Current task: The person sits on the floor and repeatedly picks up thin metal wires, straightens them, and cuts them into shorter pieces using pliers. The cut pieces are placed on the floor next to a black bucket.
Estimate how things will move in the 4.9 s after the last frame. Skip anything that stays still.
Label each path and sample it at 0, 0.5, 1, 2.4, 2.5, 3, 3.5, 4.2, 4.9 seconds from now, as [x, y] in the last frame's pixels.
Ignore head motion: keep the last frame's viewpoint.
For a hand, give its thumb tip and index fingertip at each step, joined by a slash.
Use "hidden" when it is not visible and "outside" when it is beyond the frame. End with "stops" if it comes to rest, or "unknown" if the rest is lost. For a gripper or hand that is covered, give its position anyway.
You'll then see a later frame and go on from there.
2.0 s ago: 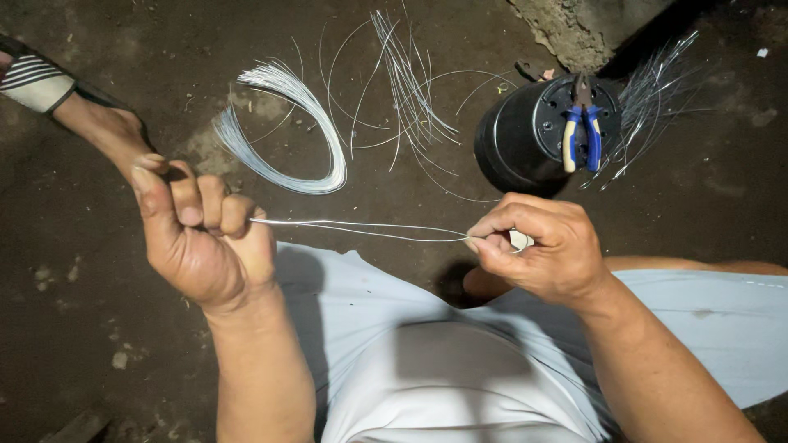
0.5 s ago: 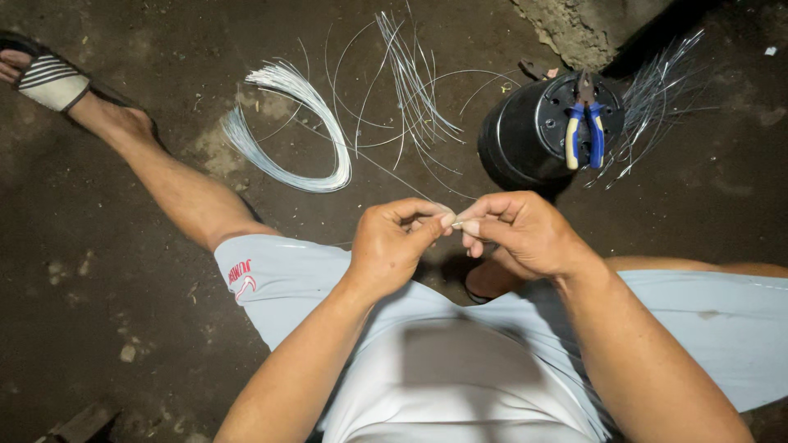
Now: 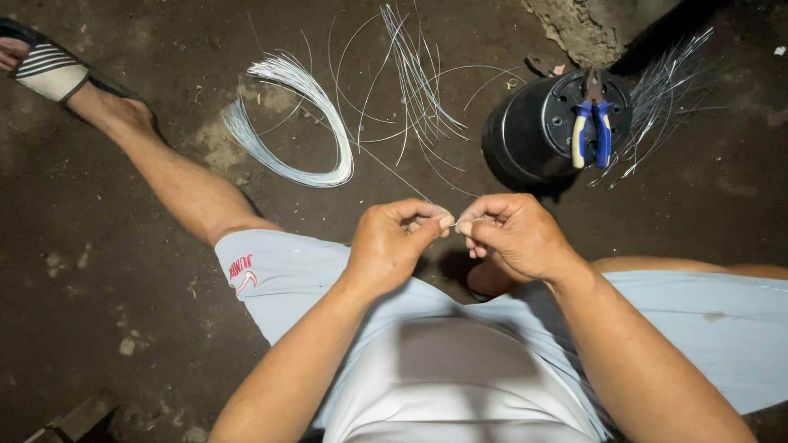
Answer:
long thin wire strands with looped end: [437, 209] [439, 207] [444, 220] [453, 222] [453, 222] [468, 235] [482, 240] [508, 248] [586, 203]
left hand: [445, 221]/[450, 219] [441, 234]/[435, 241] [454, 253]/[449, 255] [469, 268]/[461, 266] [469, 266]/[461, 267] [467, 273]/[476, 285] [474, 267]/[482, 228] [484, 270]/[510, 240] [448, 250]/[458, 238]
right hand: [465, 226]/[460, 231] [462, 239]/[461, 234] [484, 258]/[476, 249] [493, 262]/[487, 269] [490, 262]/[484, 271] [487, 275]/[491, 269] [500, 269]/[503, 253] [568, 221]/[594, 241] [642, 182]/[670, 207]

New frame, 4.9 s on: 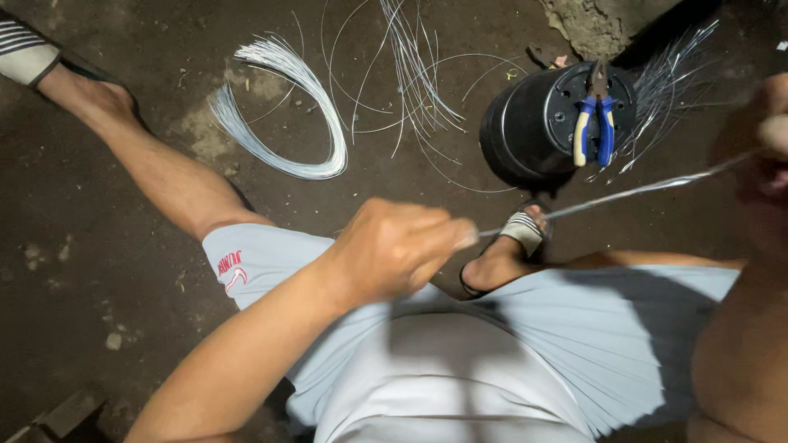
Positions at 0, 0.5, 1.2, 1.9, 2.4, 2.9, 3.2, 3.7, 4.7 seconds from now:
long thin wire strands with looped end: [591, 203] [463, 170] [346, 139] [358, 162] [358, 168] [361, 169] [362, 172] [365, 173] [407, 134]
short thin wire piece: hidden hidden hidden hidden hidden hidden hidden [448, 131] [414, 146]
left hand: [449, 248]/[460, 236] [379, 205]/[354, 163] [349, 148]/[359, 134] [367, 171]/[380, 164] [368, 177]/[380, 171] [369, 175]/[381, 170] [371, 177]/[384, 173] [373, 181]/[387, 175] [395, 131]/[404, 110]
right hand: [648, 182]/[675, 209] [537, 143]/[567, 150] [446, 143]/[435, 131] [433, 151]/[414, 139] [426, 147]/[421, 143] [432, 126]/[429, 117] [446, 131]/[442, 113] [454, 138]/[457, 134] [419, 145]/[419, 142]

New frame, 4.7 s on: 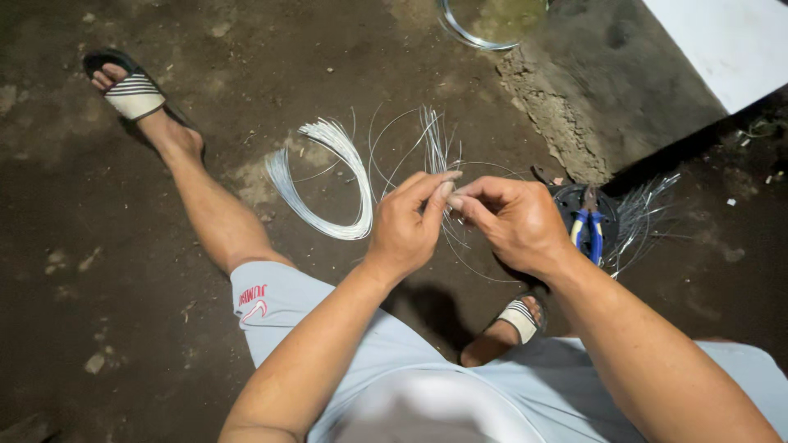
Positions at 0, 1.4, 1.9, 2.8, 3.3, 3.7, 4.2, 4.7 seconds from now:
long thin wire strands with looped end: [451, 192] [490, 184] [487, 193] [496, 196] [497, 194] [491, 199] [479, 210] [494, 219]
left hand: [445, 186]/[453, 173] [467, 202]/[462, 203] [465, 204]/[452, 208] [466, 221]/[474, 194] [462, 219]/[470, 193] [455, 226]/[471, 197] [444, 229]/[452, 209] [486, 229]/[490, 206]
right hand: [458, 203]/[456, 202] [543, 164]/[539, 169] [563, 165]/[562, 177] [572, 167]/[587, 154] [574, 166]/[596, 140] [582, 165]/[589, 145] [556, 185]/[555, 188] [508, 212]/[508, 218]

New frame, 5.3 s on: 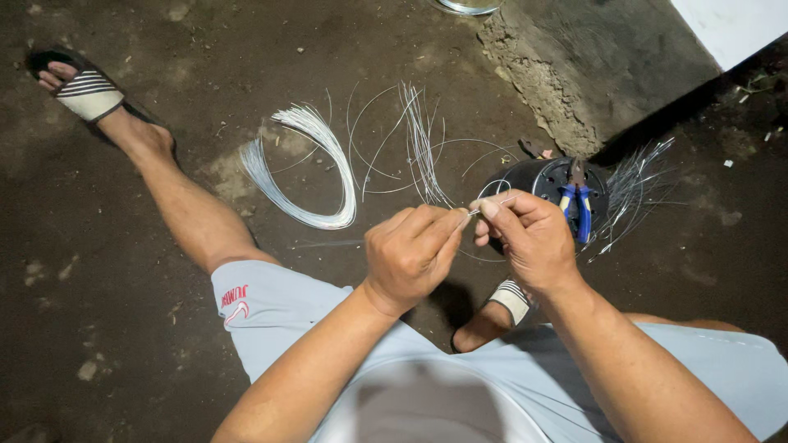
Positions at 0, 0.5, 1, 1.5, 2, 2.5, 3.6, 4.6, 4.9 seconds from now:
long thin wire strands with looped end: [470, 213] [467, 214] [463, 214] [458, 207] [463, 220] [469, 241] [466, 247] [478, 250] [471, 261]
left hand: [459, 224]/[464, 210] [459, 223]/[460, 213] [455, 222]/[457, 216] [446, 212]/[450, 210] [453, 222]/[452, 215] [461, 251]/[463, 248] [460, 251]/[461, 243] [467, 256]/[470, 247] [462, 265]/[464, 258]
right hand: [487, 205]/[475, 211] [497, 204]/[486, 217] [500, 207]/[486, 212] [477, 217]/[481, 204] [476, 254]/[472, 237] [475, 247]/[468, 251] [473, 253]/[461, 258] [497, 248]/[499, 243] [479, 261]/[473, 272]

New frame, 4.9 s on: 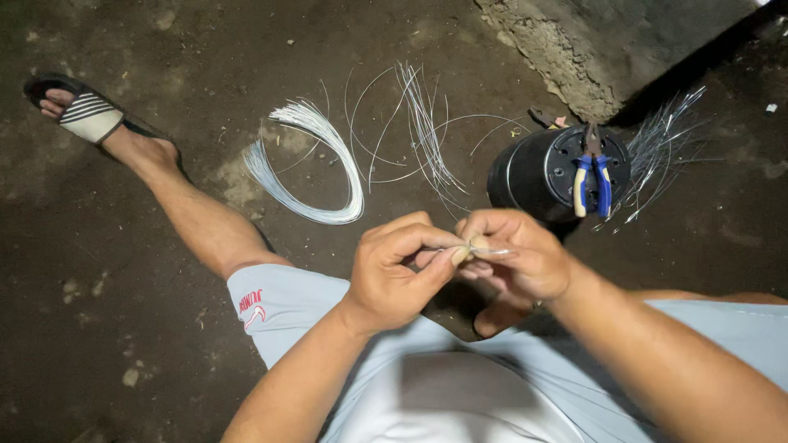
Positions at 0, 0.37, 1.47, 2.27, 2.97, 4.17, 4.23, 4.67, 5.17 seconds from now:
long thin wire strands with looped end: [468, 247] [458, 231] [462, 258] [450, 247] [461, 262] [453, 271] [451, 274] [417, 136] [458, 142]
left hand: [456, 253]/[458, 246] [447, 241]/[445, 229] [443, 262]/[449, 255] [439, 258]/[441, 250] [446, 274]/[448, 262] [443, 282]/[434, 277] [438, 282]/[428, 278] [430, 226]/[423, 186] [463, 227]/[461, 210]
right hand: [478, 245]/[473, 257] [474, 241]/[477, 264] [465, 247]/[462, 254] [464, 255]/[464, 239] [476, 264]/[476, 272] [466, 277]/[469, 273] [465, 280]/[467, 274] [485, 220]/[478, 223] [507, 180]/[498, 180]

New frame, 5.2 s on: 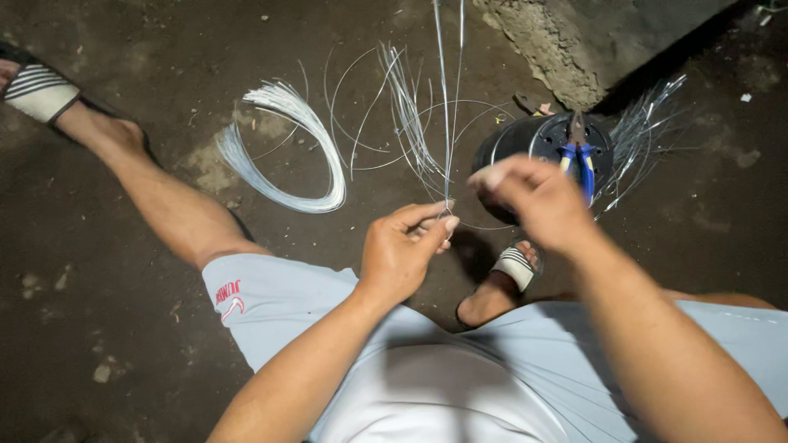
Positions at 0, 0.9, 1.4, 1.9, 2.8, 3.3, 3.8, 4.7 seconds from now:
pliers with blue and cream handles: [577, 153] [580, 135] [407, 241] [395, 253] [411, 247] [401, 253] [405, 252] [415, 239]
long thin wire strands with looped end: [448, 135] [449, 90] [453, 103] [462, 115] [457, 100] [464, 117] stops
left hand: [452, 223]/[450, 205] [388, 212]/[384, 202] [369, 221]/[366, 210] [380, 225]/[376, 212] [380, 217]/[382, 210] [385, 213]/[396, 217] [384, 208]/[399, 216] [384, 224]/[382, 196]
right hand: [496, 175]/[487, 176] [568, 151]/[619, 131] [439, 255]/[435, 245] [433, 262]/[440, 253] [438, 261]/[439, 249] [432, 259]/[432, 238] [439, 257]/[434, 245] [442, 254]/[437, 250]

